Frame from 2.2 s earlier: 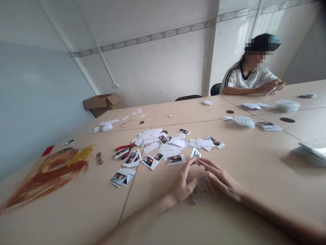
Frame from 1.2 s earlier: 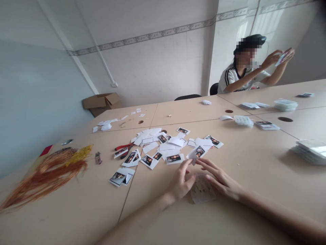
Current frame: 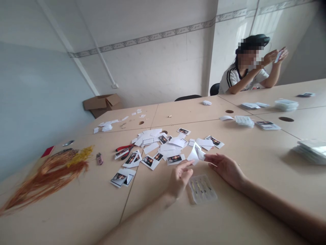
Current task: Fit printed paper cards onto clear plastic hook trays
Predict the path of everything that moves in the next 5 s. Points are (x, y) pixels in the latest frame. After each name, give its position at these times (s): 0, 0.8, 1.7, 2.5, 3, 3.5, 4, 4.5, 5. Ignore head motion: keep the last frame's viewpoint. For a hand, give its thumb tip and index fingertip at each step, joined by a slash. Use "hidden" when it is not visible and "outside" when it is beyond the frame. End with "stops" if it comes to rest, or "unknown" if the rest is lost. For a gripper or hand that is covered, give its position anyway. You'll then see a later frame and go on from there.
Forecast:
printed photo sticker card: (200, 153) (202, 156) (205, 158) (204, 160) (202, 167) (198, 169) (198, 175) (197, 170) (195, 166)
white backing paper: (193, 156) (191, 159) (192, 163) (191, 164) (189, 170) (193, 171) (193, 180) (191, 176) (188, 173)
left hand: (193, 169)/(196, 161) (186, 162)/(190, 165) (182, 161)/(187, 168) (181, 159)/(183, 171) (191, 170)/(189, 157) (190, 172)/(199, 165) (196, 171)/(199, 176) (190, 166)/(193, 170) (185, 163)/(188, 167)
right hand: (216, 154)/(208, 156) (212, 157)/(209, 154) (212, 158)/(213, 155) (212, 159)/(214, 156) (212, 165)/(212, 169) (210, 174)/(201, 177) (213, 189)/(200, 184) (211, 179)/(201, 176) (208, 177)/(197, 169)

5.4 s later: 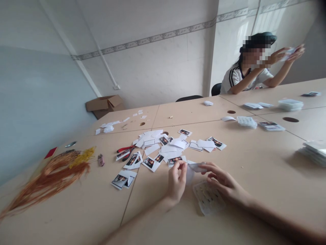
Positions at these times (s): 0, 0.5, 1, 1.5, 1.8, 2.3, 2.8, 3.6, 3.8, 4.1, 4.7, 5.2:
printed photo sticker card: (197, 167) (197, 167) (197, 166) (197, 166) (197, 165) (197, 164) (198, 163) (210, 153) (209, 156) (210, 158) (201, 157) (196, 173)
white backing paper: (190, 174) (189, 176) (189, 175) (190, 175) (189, 174) (189, 173) (189, 172) (182, 166) (183, 166) (171, 157) (157, 148) hidden
left hand: (186, 164)/(188, 168) (186, 163)/(188, 167) (186, 163)/(188, 166) (186, 164)/(188, 166) (185, 163)/(188, 166) (185, 163)/(187, 166) (185, 162)/(187, 165) (176, 157)/(178, 162) (178, 158)/(179, 160) (166, 155)/(166, 152) (165, 152)/(161, 145) (194, 171)/(192, 166)
right hand: (209, 179)/(199, 169) (209, 177)/(200, 165) (210, 179)/(199, 163) (210, 176)/(200, 163) (210, 174)/(199, 162) (211, 171)/(200, 162) (213, 169)/(202, 161) (221, 155)/(212, 150) (217, 156)/(212, 153) (216, 158)/(214, 155) (212, 172)/(203, 161) (210, 183)/(196, 178)

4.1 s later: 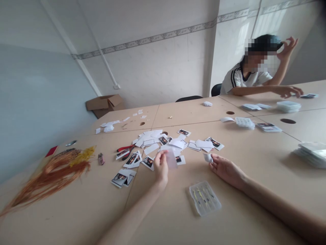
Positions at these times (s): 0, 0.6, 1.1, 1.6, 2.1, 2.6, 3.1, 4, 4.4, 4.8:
printed photo sticker card: (208, 158) (199, 157) (194, 172) (180, 160) (192, 170) (197, 177) (199, 172) (200, 176) (200, 178) (201, 179)
white backing paper: (170, 157) (156, 148) hidden hidden hidden hidden hidden hidden hidden hidden
left hand: (165, 155)/(165, 152) (164, 152)/(160, 145) (192, 170)/(190, 166) (180, 160)/(179, 161) (193, 172)/(185, 167) (194, 177)/(194, 179) (193, 171)/(193, 173) (198, 175)/(197, 178) (197, 174)/(196, 177) (199, 176)/(197, 179)
right hand: (213, 159)/(212, 155) (209, 172)/(200, 161) (207, 183)/(193, 178) (209, 178)/(196, 170) (206, 182)/(203, 162) (207, 180)/(203, 178) (207, 172)/(204, 171) (205, 192)/(197, 181) (205, 183)/(204, 181) (203, 186)/(201, 181)

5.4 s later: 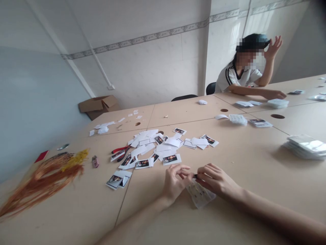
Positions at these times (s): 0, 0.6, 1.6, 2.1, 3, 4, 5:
printed photo sticker card: (195, 176) (204, 157) (210, 171) (209, 169) (207, 165) (206, 175) (203, 172)
clear plastic hook tray: (201, 193) (198, 185) (197, 179) (190, 177) (192, 169) (197, 180) (198, 181)
left hand: (193, 175)/(191, 171) (201, 197)/(192, 173) (196, 173)/(195, 166) (193, 189)/(189, 167) (194, 183)/(187, 160) (200, 193)/(197, 165) (202, 194)/(199, 167)
right hand: (199, 180)/(197, 180) (205, 161)/(206, 161) (203, 172)/(199, 172) unknown

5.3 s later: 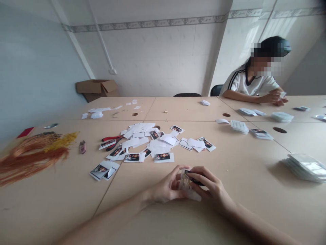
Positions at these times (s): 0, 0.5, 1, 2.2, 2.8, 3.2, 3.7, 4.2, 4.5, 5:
left hand: (190, 196)/(191, 171) (190, 191)/(191, 171) (186, 181)/(190, 171) (186, 184)/(190, 173) (186, 184)/(191, 173) (186, 183)/(191, 172) (186, 184)/(191, 173) (186, 185)/(191, 173) (187, 186)/(191, 173) (186, 180)/(191, 172)

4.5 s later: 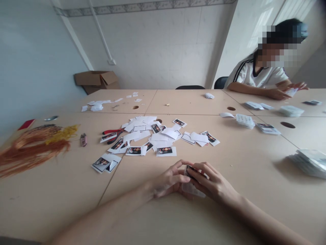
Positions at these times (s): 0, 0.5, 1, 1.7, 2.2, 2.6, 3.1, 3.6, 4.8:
left hand: (190, 181)/(194, 167) (189, 174)/(194, 167) (188, 169)/(193, 167) (187, 167)/(193, 167) (185, 163)/(193, 167) (186, 165)/(193, 166) (187, 168)/(194, 167) (188, 169)/(193, 167) (189, 172)/(193, 167)

